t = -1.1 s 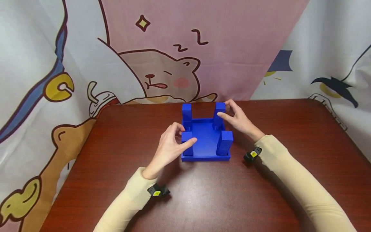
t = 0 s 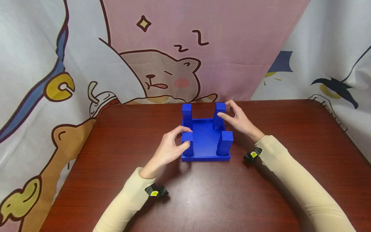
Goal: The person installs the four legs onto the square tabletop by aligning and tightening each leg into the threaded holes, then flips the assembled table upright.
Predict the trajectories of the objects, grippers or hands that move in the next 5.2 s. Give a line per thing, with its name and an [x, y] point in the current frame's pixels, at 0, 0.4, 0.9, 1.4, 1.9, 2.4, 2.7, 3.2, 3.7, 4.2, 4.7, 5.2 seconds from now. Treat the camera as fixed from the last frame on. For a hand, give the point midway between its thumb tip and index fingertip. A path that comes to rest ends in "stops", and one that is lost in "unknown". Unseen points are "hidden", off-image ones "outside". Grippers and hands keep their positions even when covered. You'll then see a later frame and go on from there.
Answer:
blue square tabletop with attached legs: [205, 139] [206, 139] [206, 139] [205, 139] [205, 139] [206, 139] [205, 139] [206, 139] [207, 138] [208, 136] [206, 133] [203, 129]
blue table leg: [188, 143] [188, 143] [188, 143] [187, 143] [187, 143] [188, 143] [188, 144] [188, 144] [189, 140] [189, 128] [183, 120] [179, 113]
left hand: [194, 137] [193, 136] [194, 137] [194, 137] [194, 137] [195, 138] [195, 138] [197, 139] [198, 132] [194, 113] [187, 103] [179, 97]
right hand: [225, 111] [225, 111] [225, 111] [225, 112] [225, 112] [225, 111] [225, 111] [230, 114] [233, 123] [235, 131] [230, 132] [229, 126]

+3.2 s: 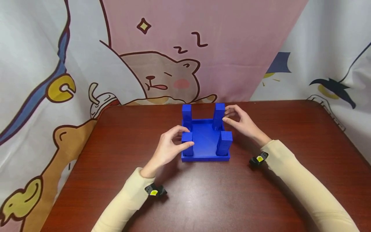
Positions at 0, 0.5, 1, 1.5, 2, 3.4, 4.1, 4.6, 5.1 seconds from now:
blue square tabletop with attached legs: [205, 139] [206, 138] [207, 136] [205, 133] [203, 129] [204, 124] [202, 121] [202, 117] [202, 115]
blue table leg: [188, 144] [189, 140] [188, 128] [182, 120] [178, 113] [182, 98] hidden hidden hidden
left hand: [196, 139] [197, 132] [194, 113] [186, 104] [179, 98] [186, 126] [182, 119] [180, 114] [182, 113]
right hand: [229, 114] [232, 123] [234, 131] [230, 132] [228, 126] [230, 117] [228, 118] [228, 113] [227, 111]

